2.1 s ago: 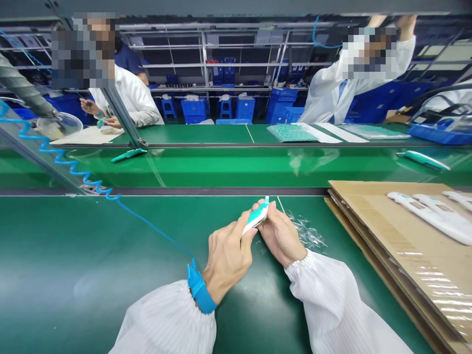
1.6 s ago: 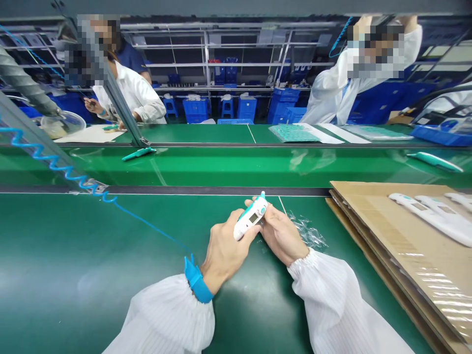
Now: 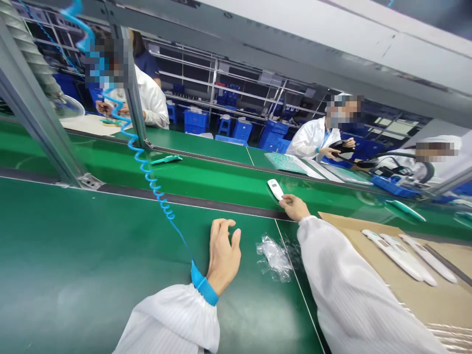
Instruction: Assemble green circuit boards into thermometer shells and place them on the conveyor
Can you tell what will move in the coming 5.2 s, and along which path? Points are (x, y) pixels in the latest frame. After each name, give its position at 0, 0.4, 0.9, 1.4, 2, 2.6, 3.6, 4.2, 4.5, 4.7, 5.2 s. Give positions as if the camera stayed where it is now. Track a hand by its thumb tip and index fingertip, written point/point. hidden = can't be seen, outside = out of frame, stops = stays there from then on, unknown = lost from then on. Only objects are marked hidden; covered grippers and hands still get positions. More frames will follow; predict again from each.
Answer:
white and teal thermometer: (277, 191) (386, 202) stops
teal thermometer body with circuit board: (167, 159) (167, 159) (167, 159) (167, 159) (167, 159) (167, 159) (167, 159) (253, 185) (250, 201) (254, 216) (241, 218)
clump of clear plastic film scraps: (274, 256) (265, 262) (257, 236) (267, 228) (266, 229) (275, 230) (285, 233) stops
left hand: (234, 231)/(237, 224) (234, 231)/(237, 225) (235, 230)/(233, 225) (235, 229)/(230, 225) (235, 229)/(230, 225) (235, 230)/(231, 225) (210, 174)/(207, 170) (239, 183)/(236, 186) (242, 209)/(233, 214) (239, 225)/(234, 230) (228, 224)/(230, 231)
right hand: (275, 202)/(277, 200) (265, 250)/(271, 252) (265, 230)/(259, 226) (276, 232)/(267, 221) (259, 232)/(256, 231) (264, 226)/(261, 224) (271, 224)/(268, 218) (270, 225)/(266, 223) (269, 225)/(266, 222) (265, 225)/(262, 222) (255, 236)/(254, 241)

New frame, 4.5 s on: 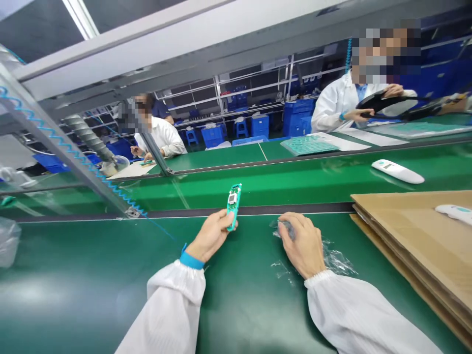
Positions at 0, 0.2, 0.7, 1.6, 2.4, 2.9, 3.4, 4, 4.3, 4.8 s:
teal thermometer body with circuit board: (233, 206) (215, 223) (204, 225) (170, 229) (218, 219) (230, 226) (223, 226) (227, 228) (224, 233) (221, 237)
white thermometer front shell: (459, 214) (459, 214) (459, 214) (452, 218) (238, 226) (244, 235) (239, 234) (239, 235) (234, 236) (229, 239)
left hand: (240, 213)/(237, 219) (242, 229)/(241, 235) (235, 229)/(240, 235) (244, 231)/(244, 226) (248, 233)/(248, 224) (256, 246)/(255, 230) (254, 248)/(255, 232) (257, 248)/(254, 233) (259, 249)/(252, 236) (245, 230)/(260, 255)
right hand: (281, 223)/(278, 220) (270, 225)/(269, 222) (259, 238)/(263, 243) (449, 206)/outside (256, 225)/(261, 221) (273, 215)/(263, 217) (270, 219)/(264, 219) (269, 220)/(261, 220) (266, 221)/(256, 218) (261, 225)/(252, 217)

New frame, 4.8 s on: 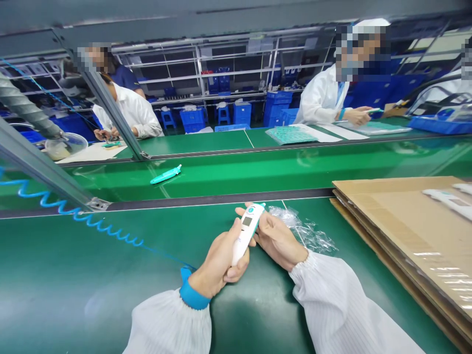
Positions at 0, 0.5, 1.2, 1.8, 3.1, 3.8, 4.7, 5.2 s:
teal thermometer body with circuit board: hidden (217, 212) (248, 176) (351, 169) stops
white thermometer front shell: (246, 233) (223, 215) (251, 175) (353, 166) stops
teal thermometer body with circuit board: (166, 175) (166, 175) (166, 175) (166, 175) (243, 175) (258, 228) (223, 217) (229, 215)
white thermometer front shell: (451, 202) (451, 202) (451, 202) (451, 202) (451, 202) (451, 202) (459, 201) (461, 201)
left hand: (241, 218)/(256, 242) (244, 227)/(246, 215) (230, 232)/(234, 222) (198, 193)/(201, 191) (245, 177)/(238, 177) (250, 230)/(252, 240) (246, 224)/(246, 219) (242, 217)/(244, 219)
right hand: (259, 213)/(246, 205) (242, 228)/(233, 219) (262, 184)/(268, 174) (278, 214)/(272, 207) (269, 215)/(264, 215) (262, 217)/(263, 216) (291, 237)/(286, 223) (428, 196)/(438, 204)

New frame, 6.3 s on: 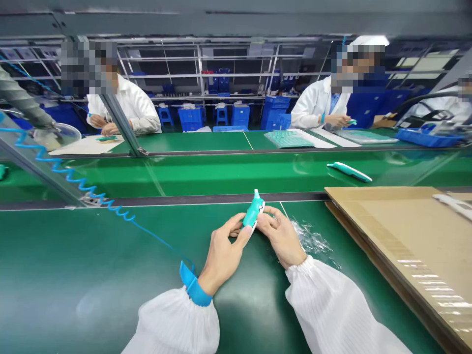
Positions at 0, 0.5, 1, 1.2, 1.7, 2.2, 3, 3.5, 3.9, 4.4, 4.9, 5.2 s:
teal thermometer body with circuit board: (252, 212) (262, 224) (256, 225) (255, 225) (243, 227) (239, 178) (263, 174) stops
white thermometer front shell: (258, 217) (264, 231) (257, 227) (256, 227) (242, 225) (239, 176) (263, 173) stops
left hand: (253, 226)/(252, 213) (261, 239)/(261, 220) (260, 235)/(255, 227) (263, 235)/(254, 238) (233, 222)/(233, 217) (231, 228)/(232, 219) (229, 224)/(229, 217) (226, 226)/(229, 220) stops
right hand: (257, 214)/(260, 210) (273, 207)/(264, 211) (267, 212)/(255, 210) (267, 215)/(255, 212) (252, 224)/(244, 229) (245, 178)/(244, 179) (274, 208)/(272, 206) (261, 224)/(256, 220) (262, 222)/(260, 215) (263, 222)/(261, 215) (262, 223)/(261, 215) (262, 223)/(261, 219)

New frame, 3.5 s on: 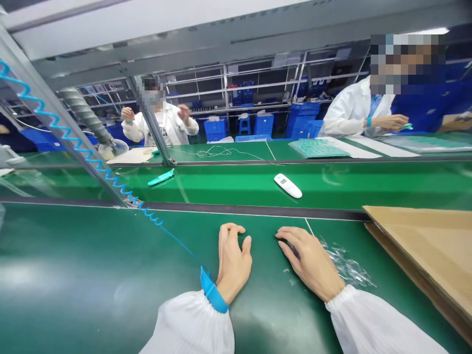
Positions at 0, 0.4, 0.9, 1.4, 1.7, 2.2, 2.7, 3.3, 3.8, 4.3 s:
teal thermometer body with circuit board: (162, 178) (162, 178) (162, 178) (162, 178) (162, 178) (162, 178) (162, 178) (162, 178) (221, 176) (224, 183)
left hand: (244, 238)/(247, 232) (244, 239)/(247, 233) (245, 239)/(247, 234) (245, 241)/(247, 234) (245, 242)/(247, 234) (246, 241)/(247, 234) (248, 234)/(245, 230) (233, 225)/(232, 223) (217, 181)/(212, 177) (228, 181)/(224, 181)
right hand: (281, 241)/(276, 235) (283, 239)/(281, 230) (283, 239)/(282, 231) (283, 240)/(282, 231) (283, 240)/(282, 235) (307, 218)/(304, 216) (309, 226)/(301, 221) (294, 232)/(290, 230) (290, 234)/(289, 233) (290, 234)/(289, 232)

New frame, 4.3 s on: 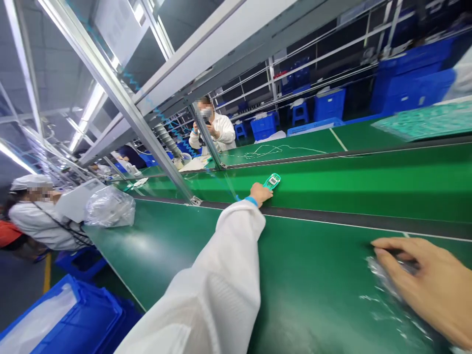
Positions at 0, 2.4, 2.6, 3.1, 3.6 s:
teal thermometer body with circuit board: (271, 184) (220, 244) (223, 243) (268, 240) (293, 249)
white thermometer front shell: hidden (414, 236) (331, 245) (332, 250) (336, 260)
left hand: (276, 181)/(272, 180) (325, 247)/(319, 246) (323, 245)/(317, 243) (325, 250)/(325, 233) (347, 271)/(345, 251)
right hand: (371, 250)/(370, 247) (449, 200)/(457, 211) (366, 225)/(358, 220) (340, 249)/(338, 234) (360, 238)/(344, 232)

